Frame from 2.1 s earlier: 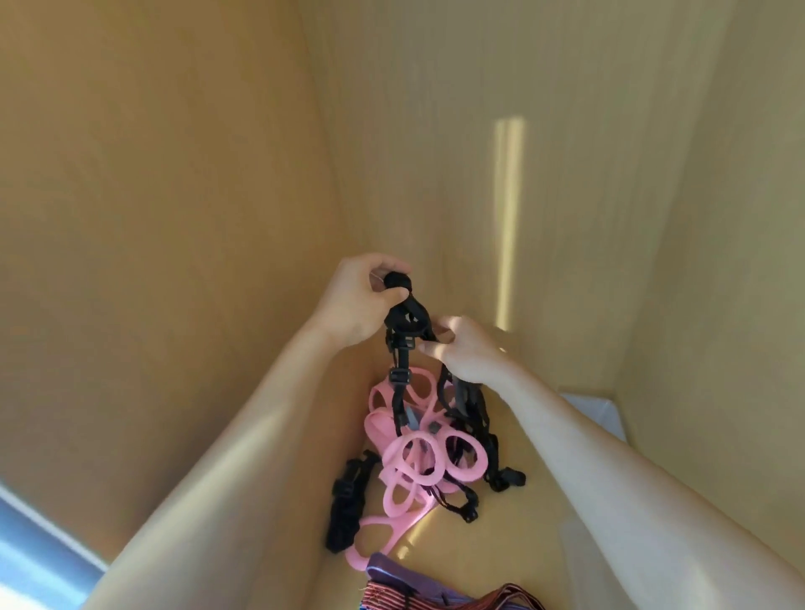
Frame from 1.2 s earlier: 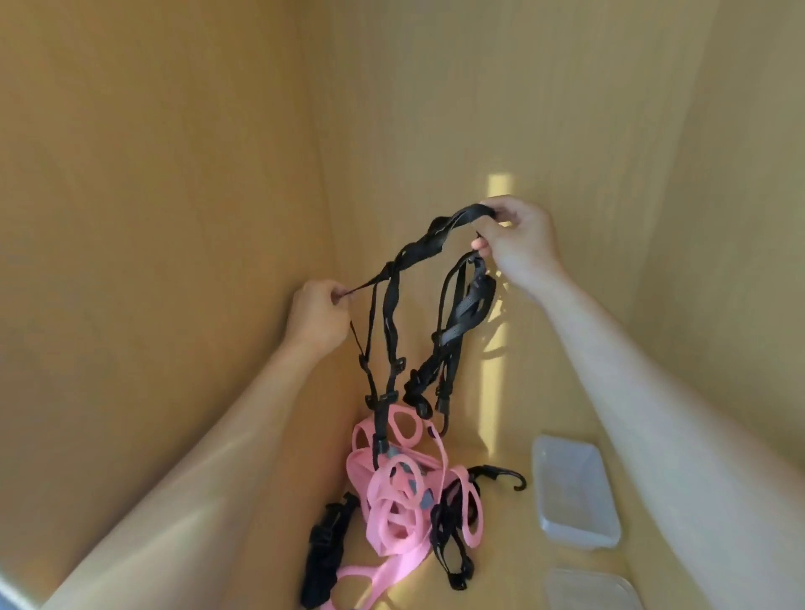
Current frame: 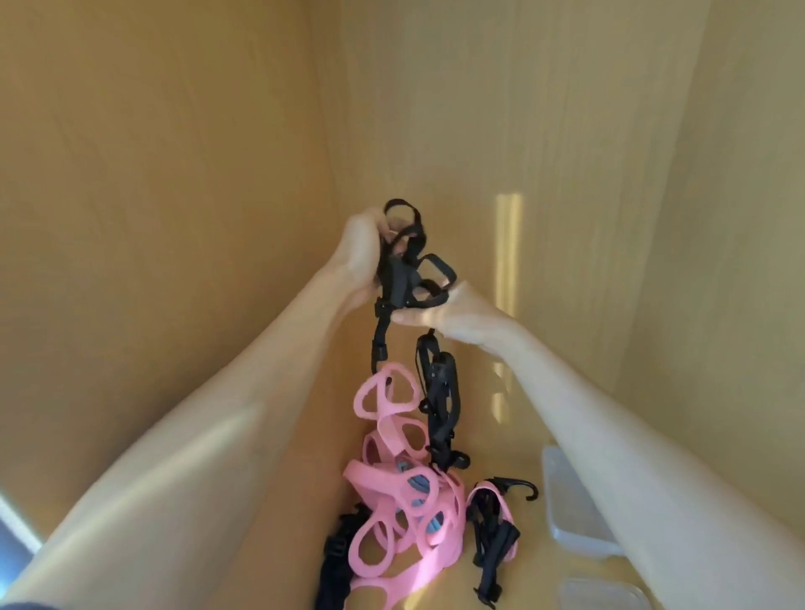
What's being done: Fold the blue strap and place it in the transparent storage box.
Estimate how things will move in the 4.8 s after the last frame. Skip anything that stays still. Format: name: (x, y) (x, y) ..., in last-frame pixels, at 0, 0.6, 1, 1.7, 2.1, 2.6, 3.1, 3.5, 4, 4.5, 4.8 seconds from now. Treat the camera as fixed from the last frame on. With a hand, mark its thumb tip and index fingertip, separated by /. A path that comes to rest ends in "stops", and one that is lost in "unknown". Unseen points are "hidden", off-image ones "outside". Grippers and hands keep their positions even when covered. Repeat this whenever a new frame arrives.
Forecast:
bunch of black hooked straps: (418, 308) (433, 310) (446, 300) (440, 348) (460, 359) (463, 373) (462, 400) (462, 396) (466, 369) (456, 339) (460, 335)
bunch of pink and blue rubber bands: (402, 497) (402, 497) (399, 492) (395, 502) (397, 501) (396, 508) (396, 509) (397, 513) (400, 512) (406, 521) (414, 515)
left hand: (386, 239)/(409, 237) (366, 349)/(386, 317) (439, 381)/(422, 388) (373, 385)/(390, 367) (360, 370)/(371, 372) (354, 376)/(373, 379) (355, 386)/(383, 381) (358, 386)/(380, 389) (363, 412)/(364, 414) (427, 467)/(421, 435) (424, 459)/(418, 431)
right hand: (389, 310)/(399, 290) (411, 293)/(417, 290) (427, 281)/(434, 280) (429, 327)/(432, 336) (448, 338)/(457, 328) (456, 364)/(463, 351) (463, 371)/(472, 350) (477, 364)/(468, 333) (469, 309)/(471, 289) (461, 250)/(471, 236) (462, 235)/(472, 218)

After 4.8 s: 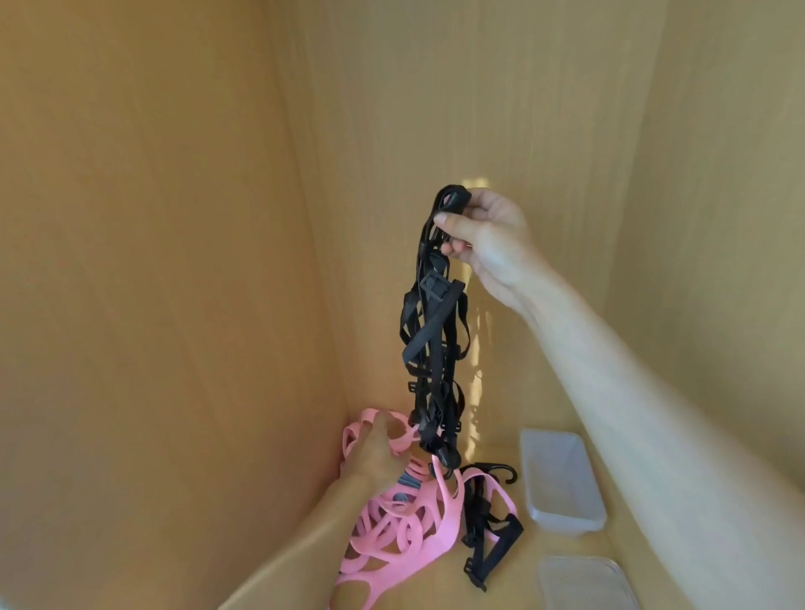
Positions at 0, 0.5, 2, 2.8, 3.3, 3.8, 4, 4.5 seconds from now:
bunch of black hooked straps: (436, 327) (440, 336) (423, 358) (447, 360) (457, 373) (444, 380) (454, 377) (492, 369)
bunch of pink and blue rubber bands: (396, 509) (394, 510) (390, 511) (372, 486) (373, 488) (375, 491) (384, 501) (387, 500)
left hand: (405, 452)/(398, 425) (405, 445)/(413, 447) (384, 457)/(387, 421) (455, 491)/(450, 446) (449, 491)/(449, 466) (432, 490)/(438, 489) (428, 509)/(437, 484) (408, 491)/(424, 487)
right hand: (435, 224)/(444, 206) (438, 234)/(447, 214) (414, 272)/(426, 255) (441, 252)/(457, 240) (446, 266)/(462, 252) (449, 278)/(460, 263) (474, 267)/(488, 251) (518, 262)/(530, 252)

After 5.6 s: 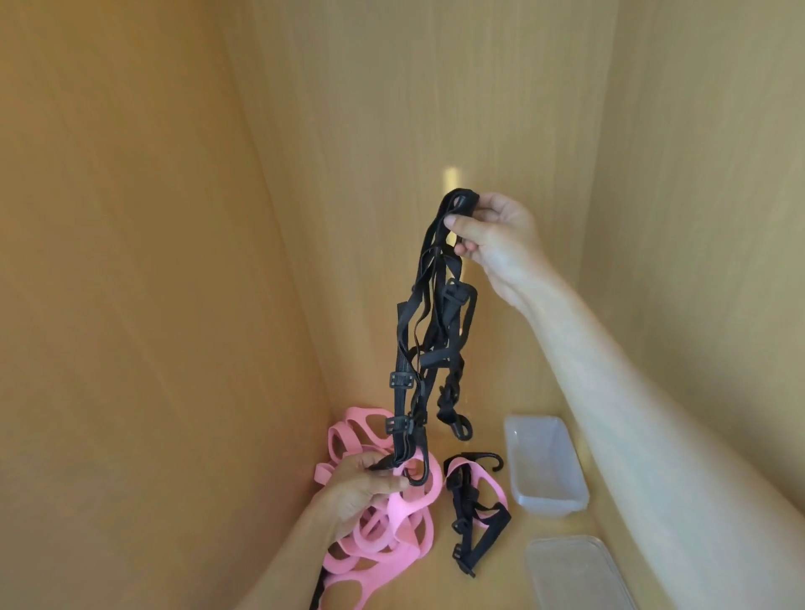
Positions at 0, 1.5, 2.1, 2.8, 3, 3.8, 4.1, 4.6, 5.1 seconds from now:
bunch of black hooked straps: (434, 327) (434, 300) (468, 279) (496, 318) (489, 320) (492, 471) stops
single black strap with hooks: hidden hidden (350, 211) (350, 258) (371, 253) (408, 270) (422, 256) (437, 326) (501, 383)
left hand: (412, 495)/(409, 477) (427, 272)/(421, 265) (372, 200)/(373, 208) (376, 269)/(352, 283) (394, 264)/(375, 275) (394, 314)/(390, 315) (379, 308)/(379, 317) (425, 305)/(414, 319) (478, 351)/(495, 349)
right hand: (446, 226)/(456, 209) (406, 183)/(405, 167) (439, 235)/(442, 206) (513, 253)/(480, 251) (474, 251)/(458, 249) (539, 186)/(518, 188) (568, 214)/(545, 195) (471, 421)/(455, 401) (477, 406)/(481, 419)

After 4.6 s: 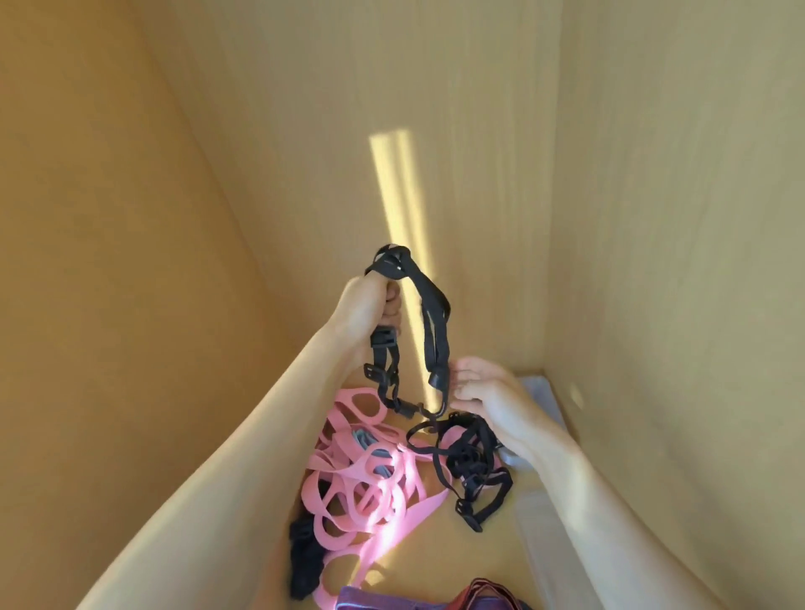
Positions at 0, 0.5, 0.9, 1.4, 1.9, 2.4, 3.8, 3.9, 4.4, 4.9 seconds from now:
bunch of black hooked straps: (468, 453) (468, 453) (468, 453) (468, 453) (468, 453) (468, 453) (468, 453) (468, 453) (468, 453) (435, 406)
single black strap with hooks: (409, 302) (478, 352) (544, 366) (529, 385) (530, 384) (530, 399) (435, 438) (456, 422) (471, 419) hidden
bunch of pink and blue rubber bands: (365, 484) (365, 484) (363, 463) (350, 449) (354, 404) (354, 422) (340, 446) (340, 442) (348, 441) (347, 440)
left hand: (395, 281)/(384, 297) (454, 322)/(469, 319) (422, 493)/(396, 440) (386, 469)/(387, 440) (330, 371)/(331, 353) (384, 450)/(366, 395) (337, 395)/(328, 394) (329, 396)/(322, 396) (349, 376)/(347, 392) (373, 469)/(368, 398)
right hand: (452, 392)/(435, 374) (457, 377)/(461, 390) (521, 373)/(514, 368) (504, 392)/(497, 389) (509, 391)/(500, 388) (507, 398)/(506, 415) (412, 442)/(416, 454) (429, 418)/(432, 430) (450, 433)/(467, 417) (413, 461)/(412, 434)

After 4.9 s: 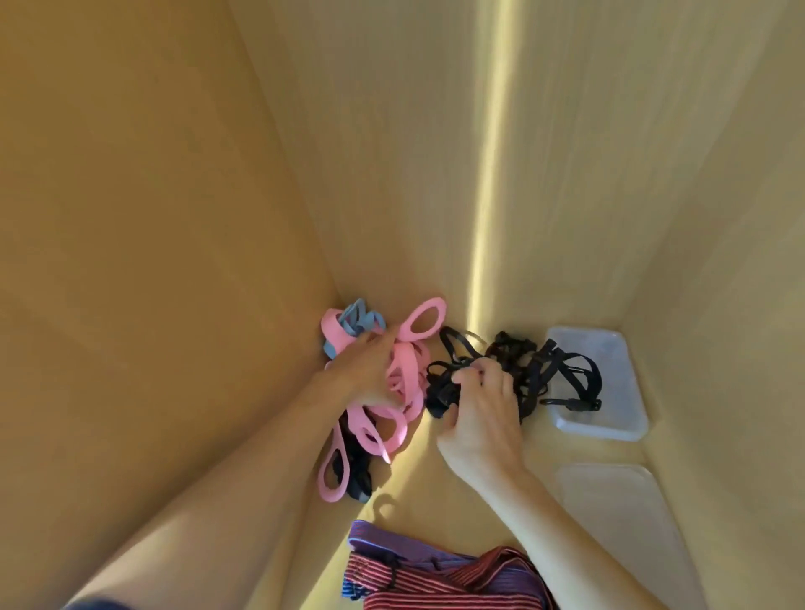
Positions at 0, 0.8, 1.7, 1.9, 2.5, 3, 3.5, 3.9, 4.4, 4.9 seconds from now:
bunch of black hooked straps: (503, 371) (488, 390) (486, 393) (491, 381) (450, 344) (490, 373) (488, 396) (491, 398) (474, 396) (470, 397)
small folded black strap: (353, 465) (377, 497) hidden hidden hidden hidden hidden hidden hidden hidden
left hand: (404, 408)/(404, 330) (375, 393)/(393, 336) (418, 398)/(399, 342) (423, 399)/(394, 346) (415, 406)/(388, 354) (416, 406)/(387, 356) (418, 402)/(394, 363) (417, 402)/(394, 361) (419, 400)/(394, 356) (417, 411)/(393, 356)
right hand: (453, 412)/(455, 382) (421, 497)/(452, 500) (492, 353)/(510, 335) (435, 432)/(450, 368) (432, 342)/(444, 319) (481, 368)/(487, 352) (592, 383)/(592, 366) (589, 368)/(570, 367) (480, 390)/(498, 356) (498, 380)/(495, 342)

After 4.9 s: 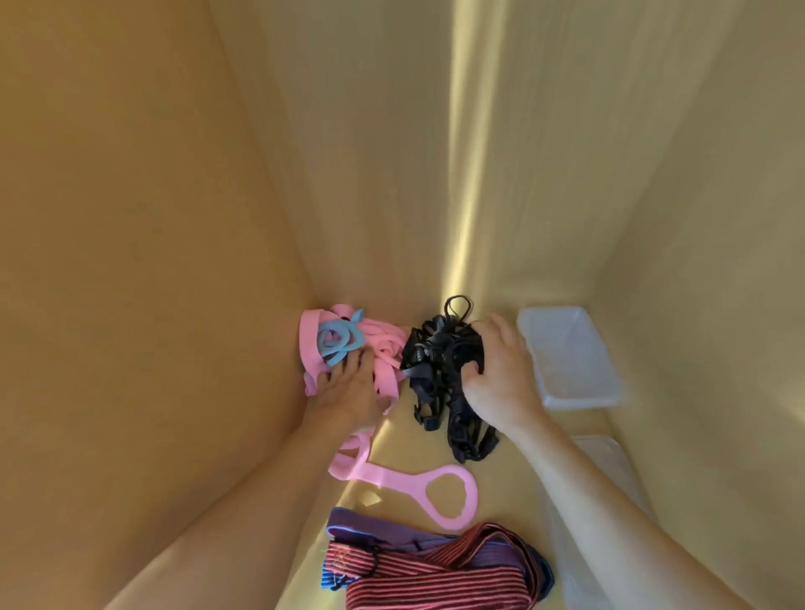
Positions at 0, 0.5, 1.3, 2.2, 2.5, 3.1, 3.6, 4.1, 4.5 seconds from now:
bunch of black hooked straps: (449, 377) (467, 371) stops
bundle of red striped, purple and blue straps: (436, 569) (436, 569) (436, 569) (419, 532) (407, 458) (411, 462) (407, 449) (405, 442) (382, 470)
small transparent storage box: (570, 357) (570, 357) (570, 357) (570, 357) (570, 357) (570, 357) (567, 353) (553, 554) outside
left hand: (393, 396)/(368, 342) (373, 388)/(377, 352) (366, 428)/(363, 371) (417, 572)/(416, 503) (401, 487)/(404, 435) (413, 518)/(405, 427) (397, 497)/(392, 460) (406, 501)/(391, 437) (312, 564)/(340, 476)
right hand: (475, 360)/(472, 323) (402, 484)/(402, 474) (383, 357)/(362, 341) (450, 582)/(438, 508) (431, 493)/(425, 437) (431, 488)/(426, 415) (579, 416)/(560, 401) outside/(463, 609) outside/(370, 593)

